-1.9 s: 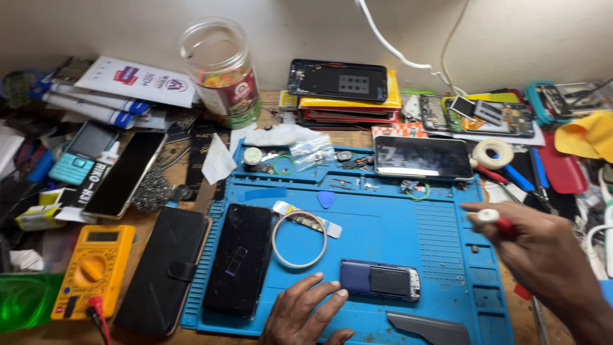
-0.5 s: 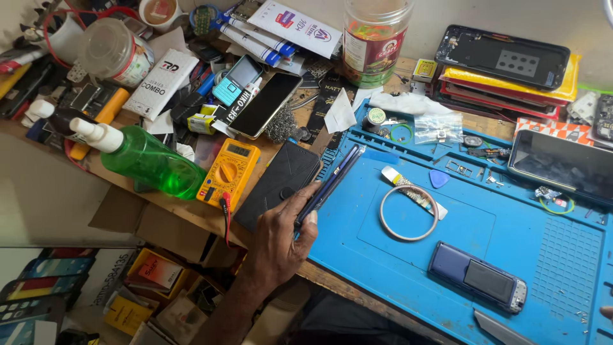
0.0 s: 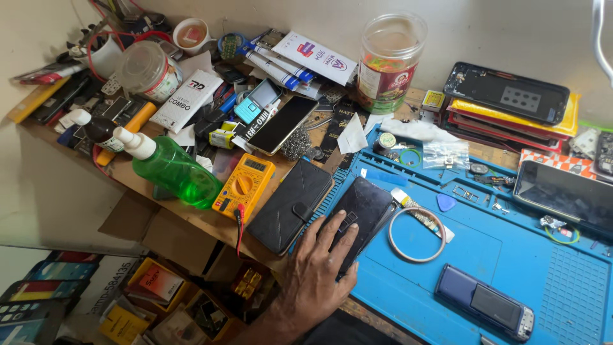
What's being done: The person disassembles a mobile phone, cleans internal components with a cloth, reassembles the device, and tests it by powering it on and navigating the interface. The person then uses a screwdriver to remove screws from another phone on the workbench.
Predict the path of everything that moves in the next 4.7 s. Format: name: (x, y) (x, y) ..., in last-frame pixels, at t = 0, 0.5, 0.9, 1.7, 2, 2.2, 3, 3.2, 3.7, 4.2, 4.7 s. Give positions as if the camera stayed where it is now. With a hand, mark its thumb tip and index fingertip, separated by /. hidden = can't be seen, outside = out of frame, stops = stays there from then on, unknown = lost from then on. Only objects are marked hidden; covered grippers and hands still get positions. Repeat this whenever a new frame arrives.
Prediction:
black smartphone with cracked back: (354, 225) (362, 237) (369, 231) (384, 231) stops
red and white precision screwdriver: hidden hidden (510, 233) (392, 147) (392, 146) (393, 142) outside outside outside outside outside
thin white tape ring: (417, 235) (435, 225) (453, 225) stops
left hand: (354, 266)/(352, 223) (359, 285)/(358, 243) (371, 283)/(365, 239) (337, 259)/(331, 242) (340, 258)/(335, 242) (339, 256)/(335, 241) (513, 280)/(523, 274) (573, 314)/(599, 306) (585, 285)/(584, 287) (581, 307)/(585, 307) (579, 326)/(600, 330)

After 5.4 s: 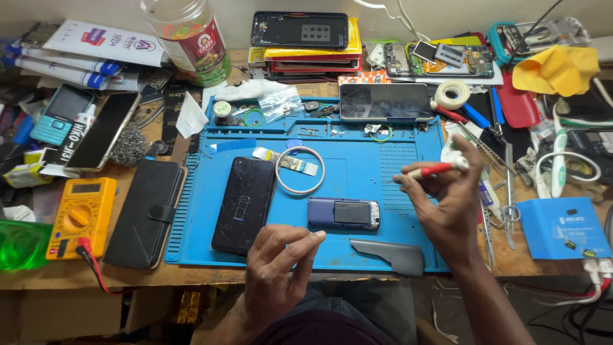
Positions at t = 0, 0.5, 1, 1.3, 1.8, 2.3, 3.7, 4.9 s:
red and white precision screwdriver: (433, 170) (410, 158) (411, 166) (407, 165) (392, 166) (343, 161) (336, 177) (397, 175)
left hand: (321, 243)/(324, 231) (315, 238)/(316, 221) (346, 201)/(350, 190) (345, 194)/(346, 186) (305, 188)/(313, 171) (301, 230)/(284, 183) (302, 226)/(289, 177) (340, 206)/(336, 198)
right hand: (408, 180)/(451, 139) (390, 169)/(427, 124) (384, 179)/(427, 130) (383, 176)/(425, 130) (367, 179)/(412, 130) (323, 179)/(351, 130) (321, 191)/(343, 148) (371, 189)/(436, 139)

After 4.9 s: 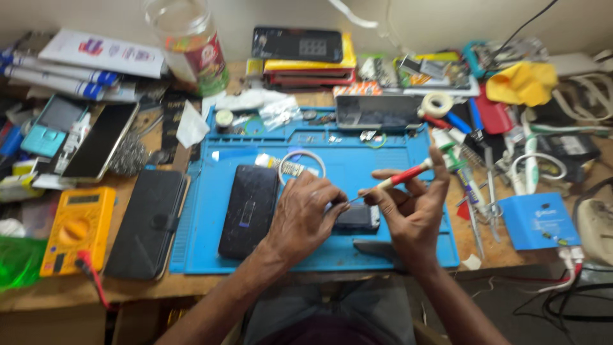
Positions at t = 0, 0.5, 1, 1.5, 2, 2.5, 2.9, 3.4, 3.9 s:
red and white precision screwdriver: (400, 177) (401, 180) (399, 185) (412, 185) (355, 176) (340, 175) (333, 182) (327, 189) (327, 187)
left hand: (348, 208)/(344, 201) (349, 208)/(346, 204) (349, 209)/(345, 203) (341, 217)/(341, 188) (317, 229)/(309, 175) (312, 229)/(302, 178) stops
right hand: (377, 191)/(434, 145) (375, 197)/(434, 154) (373, 198)/(428, 161) (381, 196)/(439, 172) (339, 192)/(373, 154) (324, 191)/(350, 153) (321, 195)/(343, 161) (319, 199)/(335, 172) (319, 199)/(333, 171)

